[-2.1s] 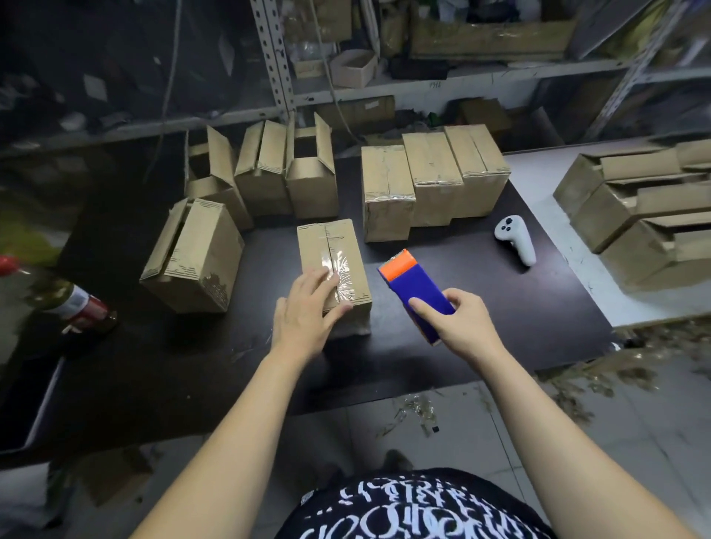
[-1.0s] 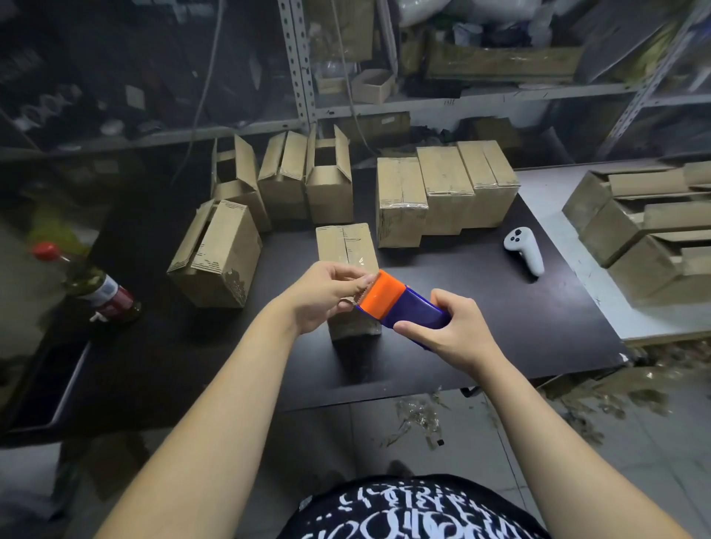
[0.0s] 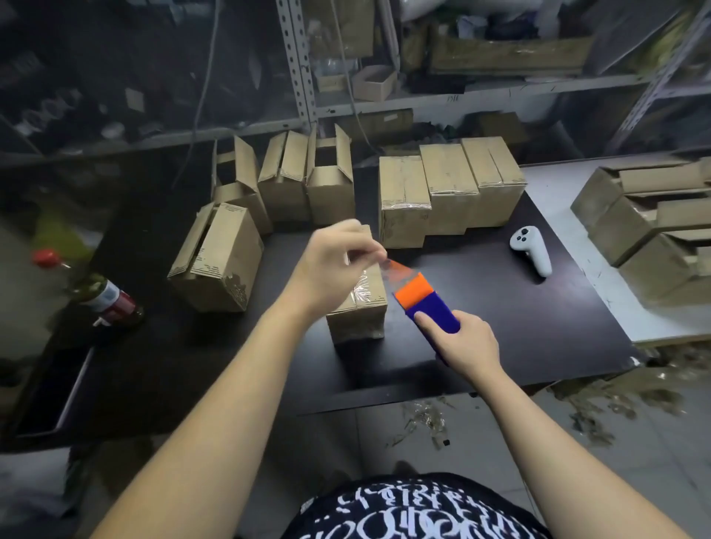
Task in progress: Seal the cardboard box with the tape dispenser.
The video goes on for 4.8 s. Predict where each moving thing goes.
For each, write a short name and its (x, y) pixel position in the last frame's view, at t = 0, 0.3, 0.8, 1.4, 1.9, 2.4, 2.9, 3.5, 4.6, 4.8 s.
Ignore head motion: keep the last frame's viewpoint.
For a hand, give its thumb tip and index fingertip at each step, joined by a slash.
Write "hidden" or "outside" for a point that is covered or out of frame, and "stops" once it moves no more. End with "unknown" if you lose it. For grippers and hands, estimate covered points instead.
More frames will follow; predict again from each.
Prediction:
orange and blue tape dispenser: (427, 308) (449, 303) (425, 315) stops
left hand: (376, 256)/(379, 257) (378, 253)/(381, 256) (356, 280)/(360, 269) (325, 301)/(304, 276) (316, 301)/(314, 301) (320, 303)/(319, 304) (311, 311)/(313, 304) (310, 320)/(318, 307) (337, 311)/(333, 320) (336, 320)/(335, 316)
right hand: (419, 311)/(444, 341) (444, 305)/(462, 329) (401, 260)/(384, 265) (390, 303)/(385, 313) (391, 289)/(394, 302) (389, 291)/(394, 305) (381, 308)/(385, 310) (395, 307)/(390, 297) (392, 307)/(390, 303) (391, 304)/(386, 304)

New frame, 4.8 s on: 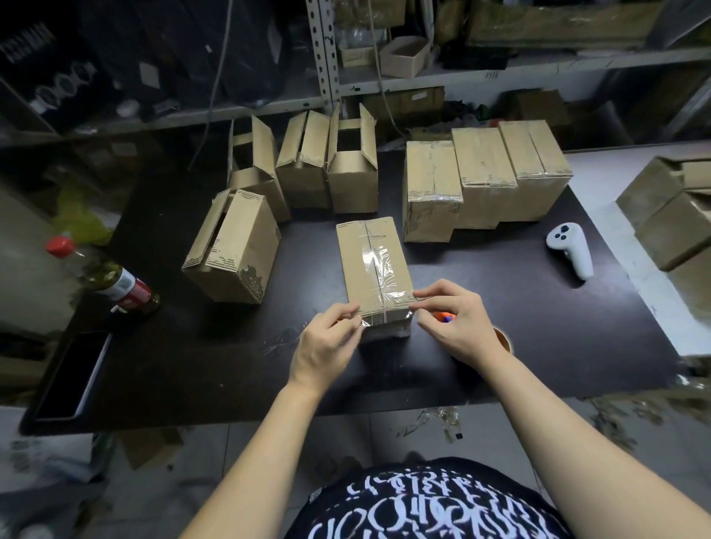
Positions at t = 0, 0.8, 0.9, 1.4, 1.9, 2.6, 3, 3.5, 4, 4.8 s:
orange and blue tape dispenser: (471, 337) (471, 337) (471, 337) (471, 337) (471, 337) (464, 342) (469, 320) (451, 318) (443, 323) (436, 316)
small cardboard box: (374, 277) (370, 279) (369, 281) (371, 283) (362, 289) (383, 298) stops
left hand: (357, 323)/(355, 319) (377, 333)/(360, 334) (380, 327)/(367, 325) (339, 258)/(330, 234) (317, 285)/(299, 265) (368, 316)/(344, 306) (385, 316)/(353, 303) (411, 265)/(417, 256) (410, 273)/(411, 280) (404, 261)/(407, 258)
right hand: (417, 310)/(411, 309) (428, 305)/(421, 301) (432, 301)/(425, 290) (394, 333)/(404, 312) (406, 299)/(425, 284) (457, 349)/(472, 357) (462, 330)/(477, 331) (434, 322)/(457, 322) (425, 332)/(447, 320) (425, 333)/(449, 326)

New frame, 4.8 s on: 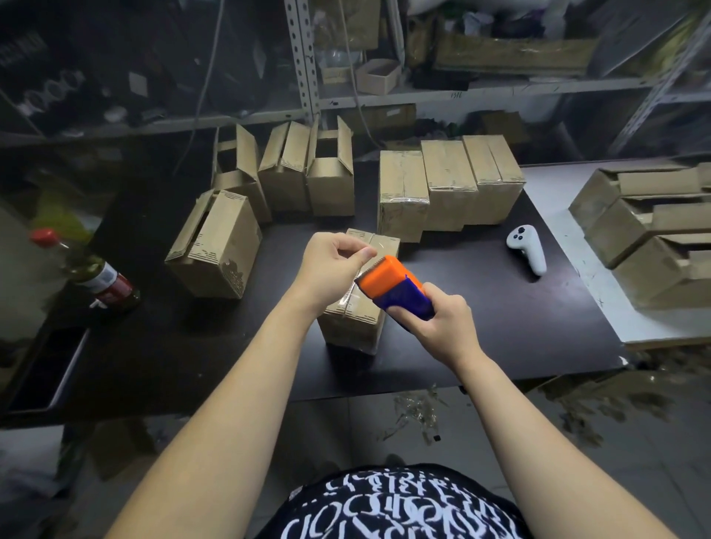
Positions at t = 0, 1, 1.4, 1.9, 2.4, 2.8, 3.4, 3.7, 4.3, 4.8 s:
orange and blue tape dispenser: (396, 289) (424, 309) (443, 304) (424, 316) (429, 318) stops
left hand: (370, 246)/(373, 244) (355, 215)/(360, 216) (381, 236)/(383, 240) (349, 243)/(352, 247) (319, 270)/(319, 274) (310, 288)/(311, 294) (311, 293)/(309, 298) (310, 295)/(311, 304) (318, 304)/(317, 320) (312, 314)/(321, 302)
right hand: (390, 311)/(411, 305) (417, 321)/(436, 332) (443, 283)/(441, 317) (425, 289)/(429, 300) (359, 325)/(363, 332) (382, 317)/(381, 320) (379, 311)/(397, 308) (378, 311)/(397, 312) (379, 312)/(387, 318) (383, 328)/(388, 319)

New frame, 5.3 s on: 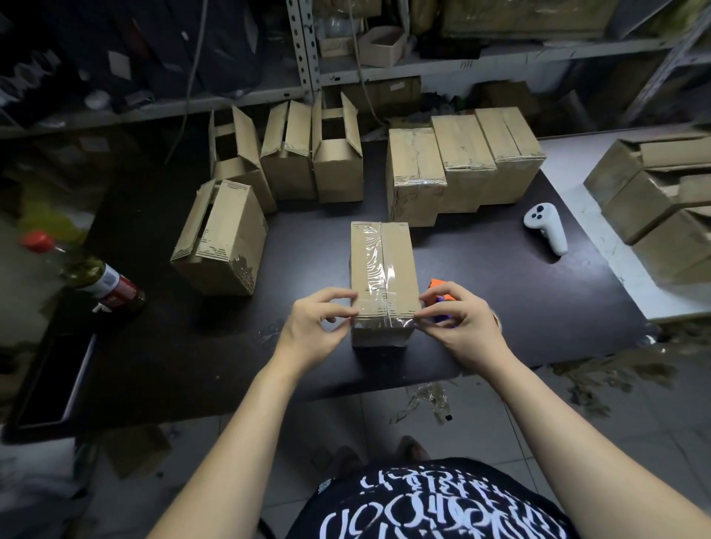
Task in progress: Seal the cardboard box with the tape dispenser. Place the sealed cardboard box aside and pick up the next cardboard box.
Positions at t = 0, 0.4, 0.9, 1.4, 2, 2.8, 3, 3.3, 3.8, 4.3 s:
small cardboard box: (384, 282) (381, 282) (381, 282) (382, 282) (379, 279) (384, 272) (391, 264) (399, 237) (409, 196) (409, 183)
taped cardboard box: (416, 176) (416, 176) (416, 176) (416, 176) (416, 176) (416, 176) (416, 176) (416, 176) (412, 133) (410, 127)
left hand: (349, 319)/(358, 310) (359, 323)/(361, 324) (354, 326)/(357, 320) (362, 325)/(354, 327) (365, 318)/(369, 300) (362, 293)/(354, 277) (362, 274)/(359, 257) (373, 246)/(371, 232) (392, 205)/(382, 195) (333, 186)/(330, 172)
right hand: (419, 324)/(418, 319) (420, 318)/(417, 316) (425, 319)/(418, 313) (418, 322)/(418, 312) (411, 317)/(414, 309) (402, 298)/(411, 284) (402, 288)/(415, 275) (413, 255)/(424, 243) (425, 209)/(435, 199) (394, 187)/(394, 168)

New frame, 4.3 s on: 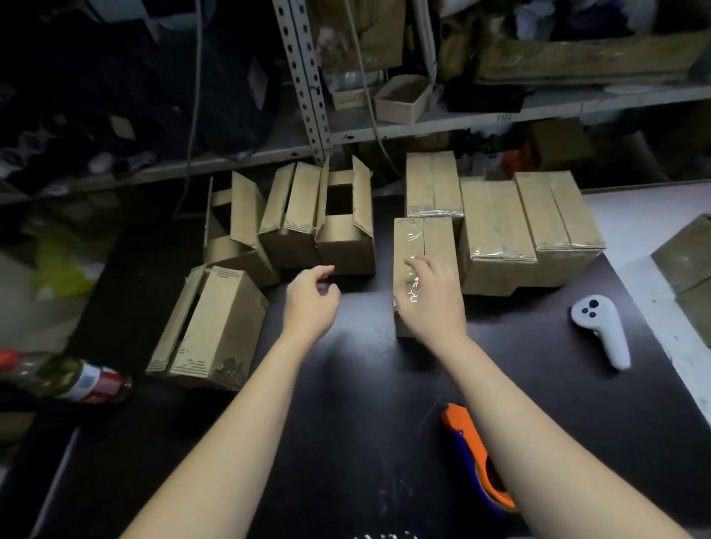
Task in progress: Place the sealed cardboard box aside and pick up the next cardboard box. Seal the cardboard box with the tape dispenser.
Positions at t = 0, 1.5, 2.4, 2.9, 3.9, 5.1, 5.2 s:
orange and blue tape dispenser: (480, 458) (480, 458) (480, 458) (480, 458) (485, 461) (429, 471) (427, 469)
small cardboard box: (427, 275) (420, 300) stops
small cardboard box: (345, 221) (352, 342) (348, 438) (343, 453) (358, 481) (361, 530) (361, 530)
left hand: (332, 285)/(331, 265) (329, 360)/(320, 358) (321, 443)/(302, 425) (286, 418)/(280, 407) (316, 454)/(307, 419) (377, 450)/(393, 456) (374, 442)/(385, 439)
right hand: (405, 291)/(407, 263) (364, 378)/(382, 340) (373, 491)/(391, 438) (401, 466)/(396, 421) (464, 475)/(483, 491) outside/(456, 491) outside/(457, 483)

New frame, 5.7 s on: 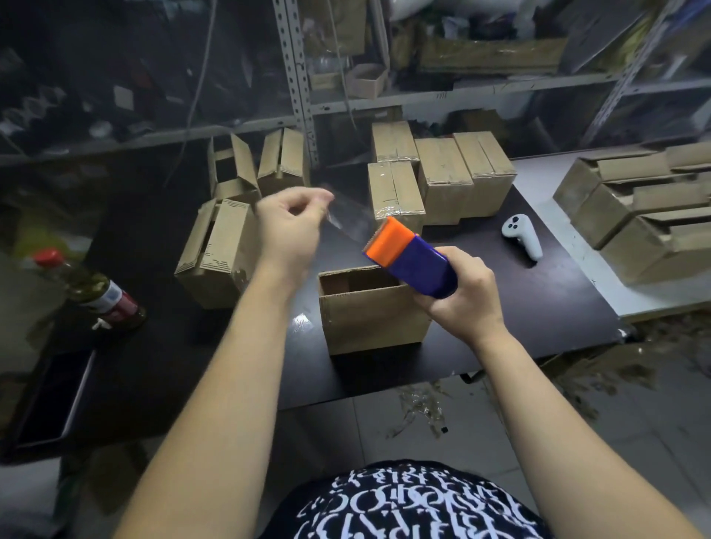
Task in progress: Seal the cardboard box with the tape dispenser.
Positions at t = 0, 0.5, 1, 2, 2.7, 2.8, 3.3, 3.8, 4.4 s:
orange and blue tape dispenser: (411, 259) (418, 248) (415, 256) (384, 268) (382, 273) (381, 272) (382, 272) (389, 273) (398, 271)
left hand: (328, 193)/(335, 193) (325, 245)/(312, 214) (338, 295)/(313, 245) (322, 301)/(302, 286) (307, 306)/(308, 314) (314, 307)/(316, 314) (307, 310)/(299, 293) (347, 302)/(344, 266) (348, 296)/(346, 267)
right hand: (417, 291)/(430, 260) (417, 269)/(441, 234) (412, 277)/(433, 237) (380, 271)/(400, 255) (373, 277)/(394, 258) (373, 276)/(394, 258) (373, 274)/(394, 257) (391, 275)/(391, 248) (397, 275)/(397, 251)

